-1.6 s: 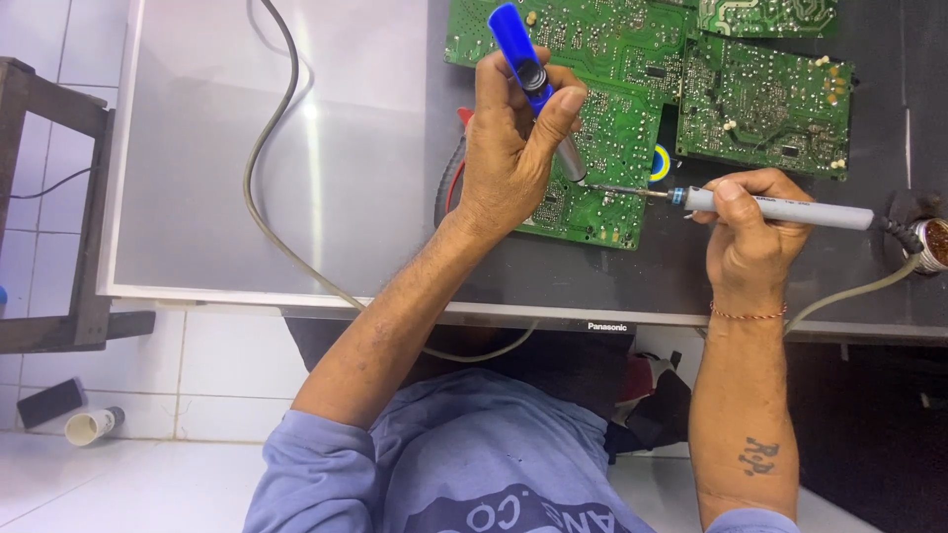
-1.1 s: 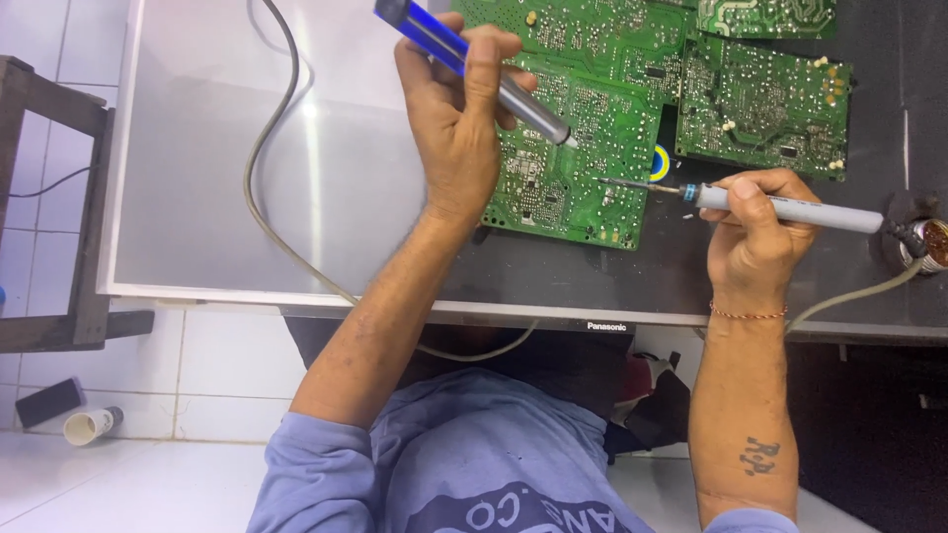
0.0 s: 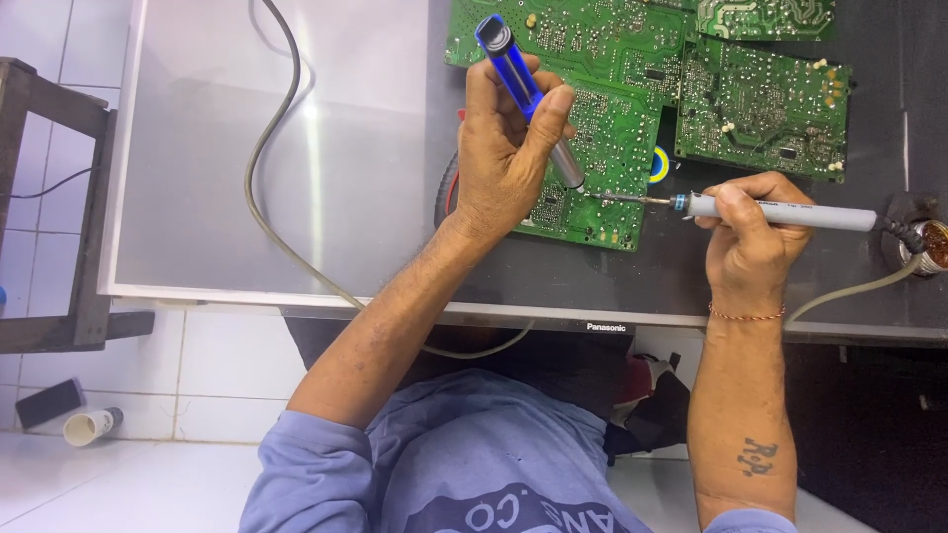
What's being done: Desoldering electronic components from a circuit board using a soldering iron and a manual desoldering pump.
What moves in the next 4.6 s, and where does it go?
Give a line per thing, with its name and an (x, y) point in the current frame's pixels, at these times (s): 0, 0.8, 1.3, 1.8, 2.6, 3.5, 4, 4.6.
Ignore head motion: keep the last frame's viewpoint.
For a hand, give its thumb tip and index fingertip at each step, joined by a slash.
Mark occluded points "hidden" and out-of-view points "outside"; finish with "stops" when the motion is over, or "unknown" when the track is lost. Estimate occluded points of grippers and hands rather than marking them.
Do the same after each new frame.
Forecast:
blue and silver desoldering pump: (535, 108) (535, 111) (487, 79) (438, 99) (531, 91) (540, 119) (490, 107) (511, 122)
left hand: (562, 98)/(538, 70) (564, 99)/(536, 73) (489, 42)/(485, 16) (380, 8)/(463, 90) (552, 76)/(549, 54) (567, 115)/(550, 95) (510, 88)/(490, 63) (536, 110)/(516, 86)

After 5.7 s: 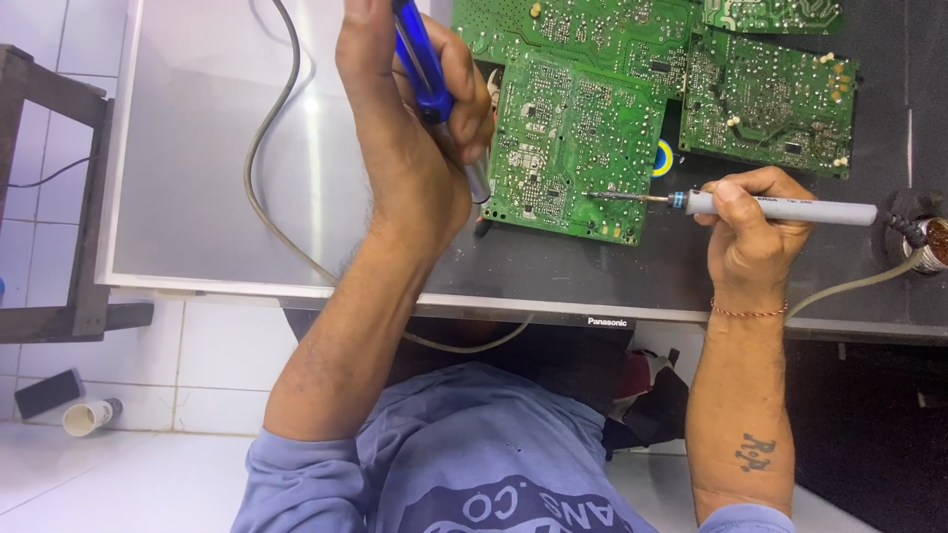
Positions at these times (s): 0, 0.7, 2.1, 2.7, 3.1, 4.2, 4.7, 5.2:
blue and silver desoldering pump: (436, 107) (521, 89) (542, 120) (510, 106) (488, 105) (510, 115) (512, 118) (434, 93)
left hand: (365, 1)/(458, 89) (544, 80)/(527, 43) (576, 118)/(551, 76) (531, 92)/(507, 57) (505, 85)/(482, 55) (537, 104)/(514, 70) (542, 108)/(515, 70) (392, 18)/(446, 17)

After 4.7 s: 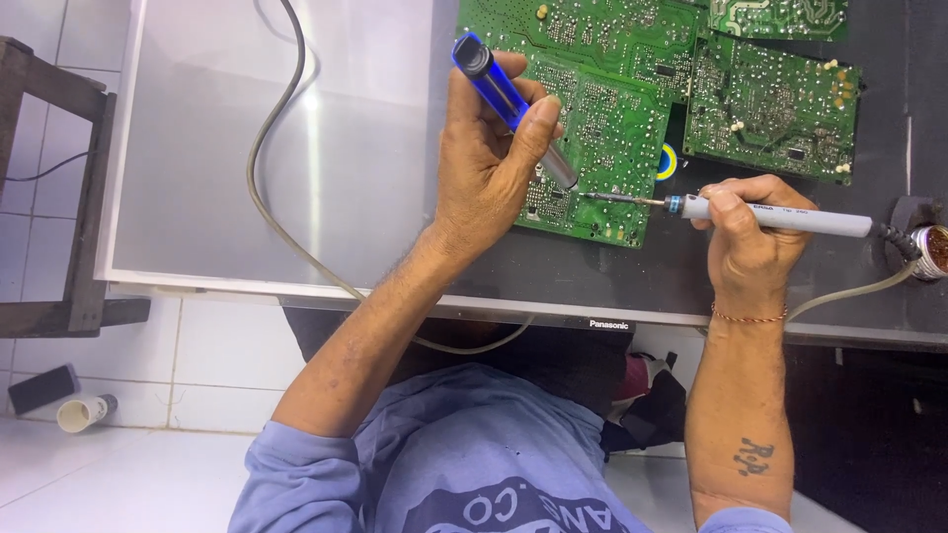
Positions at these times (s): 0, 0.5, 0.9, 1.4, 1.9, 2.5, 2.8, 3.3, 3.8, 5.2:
blue and silver desoldering pump: (520, 118) (445, 93) (444, 106) (513, 81) (536, 120) (533, 126) (525, 127) (493, 137) (500, 145) (492, 129)
left hand: (551, 109)/(524, 71) (406, 16)/(459, 16) (425, 22)/(433, 61) (534, 67)/(516, 17) (566, 115)/(540, 77) (563, 122)/(535, 89) (551, 119)/(525, 88) (516, 128)/(488, 96) (524, 136)/(495, 105) (522, 124)/(490, 85)

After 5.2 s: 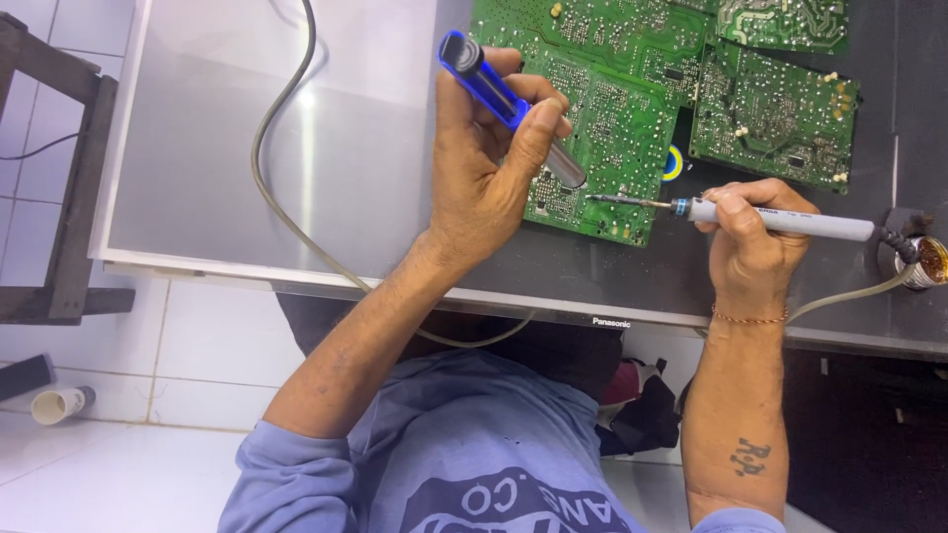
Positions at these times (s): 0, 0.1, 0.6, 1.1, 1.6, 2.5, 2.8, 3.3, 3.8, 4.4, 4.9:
blue and silver desoldering pump: (517, 114) (513, 101) (473, 118) (509, 84) (549, 113) (551, 124) (548, 124) (495, 75) (514, 81) (509, 84) (506, 58)
gray corded soldering iron: (741, 215) (742, 216) (741, 217) (741, 215) (742, 216) (742, 216) (741, 218) (750, 213) (750, 210) (761, 187) (831, 164)
left hand: (547, 110)/(517, 70) (547, 96)/(514, 46) (440, 13)/(501, 107) (514, 25)/(521, 17) (580, 106)/(555, 76) (580, 118)/(555, 88) (578, 117)/(555, 94) (515, 54)/(483, 17) (539, 58)/(514, 23) (537, 63)/(512, 25) (530, 30)/(503, 0)
right hand: (726, 201)/(721, 203) (726, 199)/(721, 203) (725, 198)/(719, 203) (725, 198)/(721, 201) (724, 196)/(719, 201) (726, 199)/(721, 202) (724, 200)/(722, 204) (737, 197)/(729, 198) (739, 193)/(729, 195) (753, 169)/(746, 173) (809, 142)/(802, 148)

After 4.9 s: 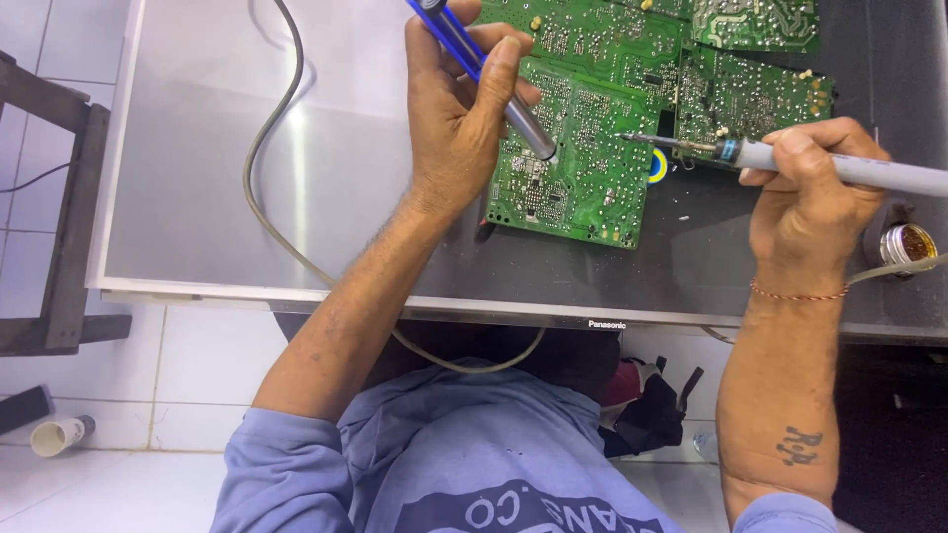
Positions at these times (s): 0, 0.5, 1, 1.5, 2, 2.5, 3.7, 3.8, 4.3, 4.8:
blue and silver desoldering pump: (486, 74) (491, 83) (498, 87) (509, 94) (506, 89) (517, 81) (465, 195) (462, 199) (457, 216) (444, 97)
gray corded soldering iron: (807, 160) (863, 22) (836, 66) (807, 112) (775, 138) (762, 160) (732, 183) (727, 181) (707, 169) (743, 186)
left hand: (508, 46)/(480, 19) (514, 56)/(488, 28) (523, 63)/(495, 32) (535, 75)/(508, 42) (528, 64)/(502, 36) (541, 59)/(518, 37) (500, 160)/(479, 148) (493, 162)/(474, 150) (488, 182)/(469, 171) (464, 58)/(447, 42)
right hand: (785, 139)/(779, 145) outside/(891, 17) outside/(890, 15) (786, 90)/(787, 109) (764, 120)/(767, 131) (753, 143)/(740, 147) (734, 168)/(727, 174) (730, 167)/(722, 172) (708, 155)/(702, 161) (744, 170)/(738, 177)

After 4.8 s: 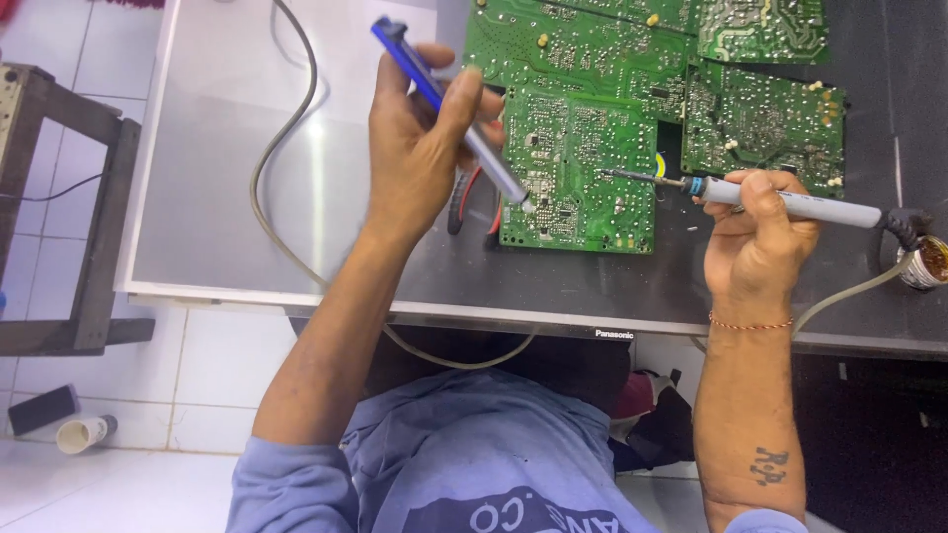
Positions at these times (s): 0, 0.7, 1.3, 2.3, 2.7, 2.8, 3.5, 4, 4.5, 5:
blue and silver desoldering pump: (452, 113) (487, 83) (490, 90) (496, 96) (500, 91) (506, 89) (534, 94) (531, 96) (434, 66) (478, 68)
gray corded soldering iron: (751, 197) (816, 106) (790, 38) (817, 120) (769, 175) (763, 188) (753, 212) stops
left hand: (471, 76)/(456, 61) (511, 48)/(486, 30) (516, 67)/(493, 42) (520, 73)/(497, 48) (524, 68)/(500, 47) (531, 67)/(506, 49) (562, 79)/(539, 57) (553, 80)/(534, 51) outside/(442, 44) (469, 13)/(452, 25)
right hand: (752, 181)/(746, 188) (832, 85)/(840, 105) (776, 16)/(785, 42) (804, 93)/(812, 121) (757, 159)/(754, 167) (754, 172)/(746, 174) (746, 195)/(733, 196) (747, 193)/(736, 196) (746, 190)/(733, 194) (741, 193)/(728, 194)

